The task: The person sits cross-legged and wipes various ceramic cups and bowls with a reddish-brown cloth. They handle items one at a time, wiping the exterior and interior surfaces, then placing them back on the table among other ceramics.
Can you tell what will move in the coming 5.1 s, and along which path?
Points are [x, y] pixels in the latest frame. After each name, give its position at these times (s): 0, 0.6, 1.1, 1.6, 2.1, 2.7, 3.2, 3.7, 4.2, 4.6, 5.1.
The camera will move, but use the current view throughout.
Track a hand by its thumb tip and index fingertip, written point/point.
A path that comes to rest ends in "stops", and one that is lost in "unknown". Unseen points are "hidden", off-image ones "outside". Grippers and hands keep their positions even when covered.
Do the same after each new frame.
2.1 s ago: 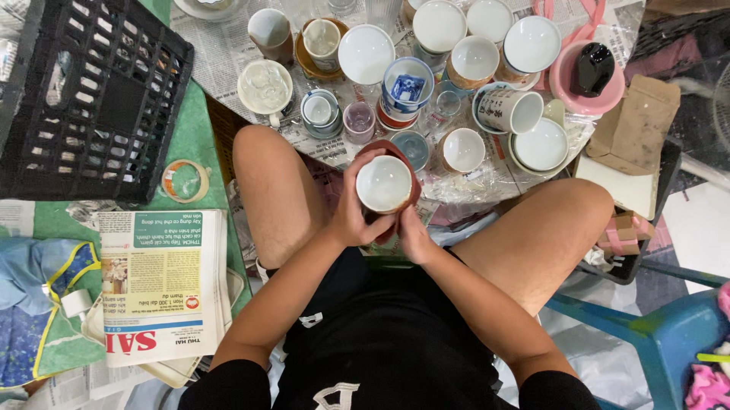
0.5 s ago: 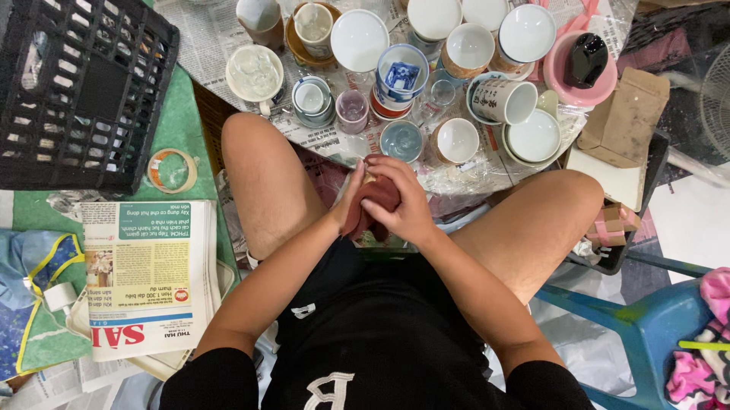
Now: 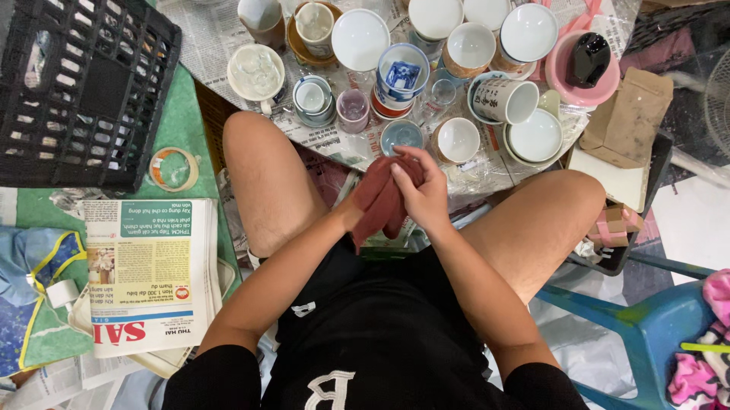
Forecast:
reddish-brown cloth: [380, 198] [362, 186] [367, 187] [392, 184] [382, 168] [368, 169] [368, 181] [362, 181] [373, 185] [359, 211] [362, 196]
left hand: [394, 198]/[403, 171] [381, 185]/[386, 155] [388, 196]/[392, 163] [400, 216]/[390, 154] [363, 175]/[378, 142] [354, 157]/[383, 148] [383, 184]/[391, 160] [388, 185]/[395, 173] [382, 177]/[394, 156] [367, 159]/[386, 157] [382, 181]/[384, 169]
right hand: [394, 168]/[396, 148] [364, 219]/[381, 161] [370, 201]/[381, 164] [415, 177]/[407, 156] [401, 184]/[402, 161] [389, 183]/[388, 164] [373, 200]/[378, 157] [364, 198]/[366, 162] [391, 178]/[387, 138] [354, 203]/[356, 167] [371, 180]/[368, 155]

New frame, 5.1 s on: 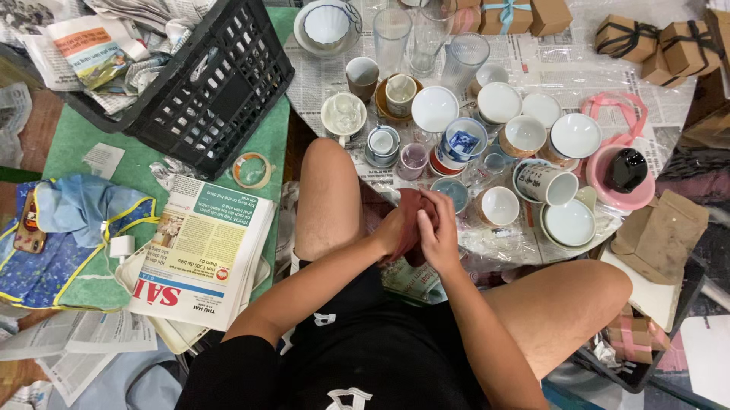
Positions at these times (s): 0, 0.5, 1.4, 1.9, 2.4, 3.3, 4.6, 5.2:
reddish-brown cloth: [411, 224] [436, 230] [445, 228] [454, 228] [436, 227] [438, 226] [470, 212] [402, 184]
left hand: [425, 220]/[429, 212] [437, 234]/[430, 190] [440, 245]/[443, 202] [437, 233]/[437, 226] [432, 247]/[440, 239] [427, 213]/[421, 208] [425, 242]/[432, 192] [395, 205]/[426, 191]
right hand: [421, 212]/[424, 192] [444, 208]/[442, 189] [443, 233]/[452, 200] [431, 250]/[473, 208] [416, 248]/[448, 211] [432, 245]/[459, 205] [478, 210]/[464, 195] [412, 215]/[411, 182]

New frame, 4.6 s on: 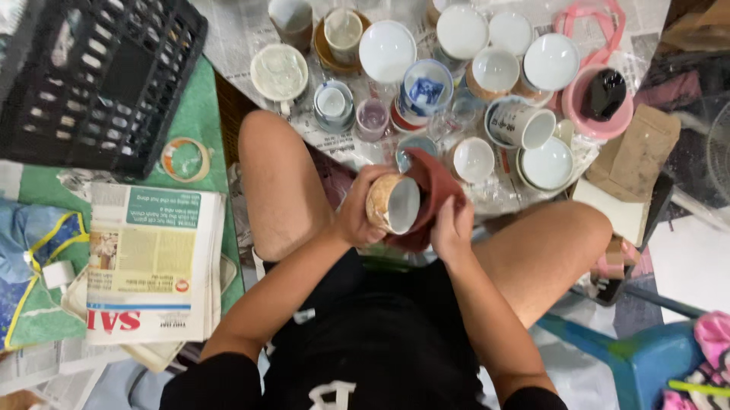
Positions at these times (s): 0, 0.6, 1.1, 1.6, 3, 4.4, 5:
reddish-brown cloth: [433, 194] [349, 181] [353, 207] [442, 195] [328, 236] [404, 241] [403, 234]
small tan bowl with white interior: [392, 203] hidden hidden [363, 178] hidden hidden hidden
left hand: [387, 237]/[390, 174] [349, 198]/[383, 170] [338, 181]/[382, 167] [339, 164]/[377, 158] [362, 193]/[386, 180] [399, 259]/[411, 211] [398, 264]/[415, 210]
right hand: [442, 192]/[425, 173] [368, 216]/[360, 180] [397, 201]/[402, 181] [530, 149]/[550, 145] [380, 208]/[381, 188] [410, 235]/[395, 225] [397, 264]/[392, 217]

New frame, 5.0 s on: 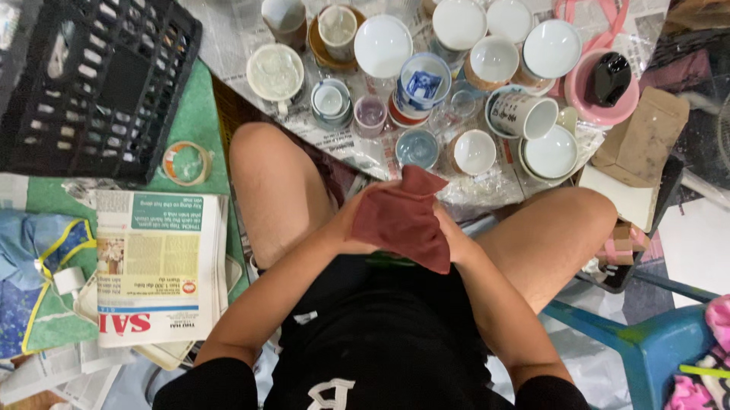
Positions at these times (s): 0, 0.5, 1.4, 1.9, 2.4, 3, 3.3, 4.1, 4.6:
reddish-brown cloth: [405, 220] [394, 215] [397, 199] [413, 201] [387, 205] [328, 187] [342, 189] [359, 204] [422, 199]
left hand: [400, 250]/[417, 195] [387, 226]/[400, 193] [396, 226]/[393, 174] [402, 230]/[402, 181] [388, 211]/[399, 169] [372, 188]/[370, 151] [366, 184]/[363, 149] [406, 205]/[415, 171] [422, 212]/[443, 177]
right hand: [399, 250]/[394, 202] [396, 240]/[388, 203] [400, 220]/[393, 195] [412, 216]/[422, 189] [383, 215]/[400, 189] [337, 231]/[327, 222] [339, 292]/[325, 263] [381, 206]/[379, 153] [462, 170]/[434, 141]

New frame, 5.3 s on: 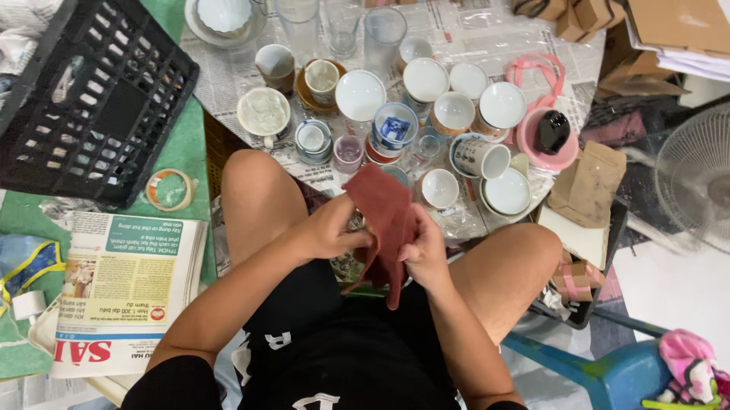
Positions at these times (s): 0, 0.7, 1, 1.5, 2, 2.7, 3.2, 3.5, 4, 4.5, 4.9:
reddish-brown cloth: [384, 222] [332, 231] [321, 230] [289, 199] [292, 192] [307, 219] [353, 228] [381, 204] [377, 242] [358, 236] [346, 234]
small tan bowl with white interior: [357, 221] [178, 66] [195, 11] outside [228, 4] [216, 10] stops
brown and cream footed cup: [275, 67] [275, 67] [275, 67] [275, 67] [275, 67] [278, 57] [216, 37] [238, 212] [331, 276] [319, 257] [297, 243]
left hand: [372, 243]/[381, 198] [148, 76]/[176, 44] [224, 38]/outside [247, 16]/outside [247, 20]/outside [287, 74]/[268, 31] [181, 36]/outside [176, 202]/[255, 172] [310, 268]/[359, 233] [292, 237]/[342, 215] [259, 214]/[314, 203]
right hand: [389, 243]/[393, 202] [387, 214]/[353, 206] [368, 203]/[342, 206] [324, 171]/[270, 186] [332, 165]/[277, 172] [353, 194]/[308, 198] [385, 209]/[369, 205] [416, 215]/[404, 205] [392, 236]/[388, 228] [367, 250]/[369, 241] [364, 244]/[363, 235]

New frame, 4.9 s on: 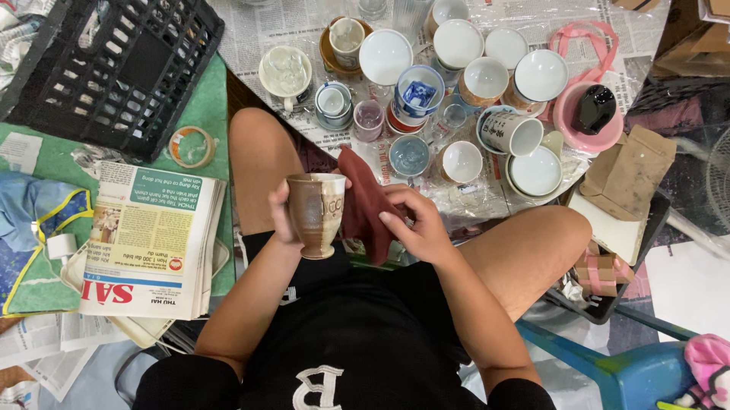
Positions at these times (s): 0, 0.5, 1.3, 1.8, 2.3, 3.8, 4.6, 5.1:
reddish-brown cloth: [366, 207] [392, 198] [388, 216] [364, 208] [379, 215] [349, 195] [411, 188] [387, 198]
brown and cream footed cup: [316, 213] [356, 240] [340, 226] [313, 199] [308, 186] hidden hidden hidden
left hand: [279, 179]/[336, 173] [337, 234]/[380, 203] [317, 205]/[376, 195] [279, 152]/[336, 157] [272, 150]/[324, 150] [350, 185]/[364, 158] [403, 202]/[403, 146] [357, 163]/[384, 161]
right hand: [384, 219]/[384, 210] [385, 230]/[386, 197] [385, 238]/[375, 214] [369, 229]/[379, 210] [408, 234]/[414, 234] [371, 220]/[393, 166] [435, 190]/[437, 169] [412, 194]/[409, 169]

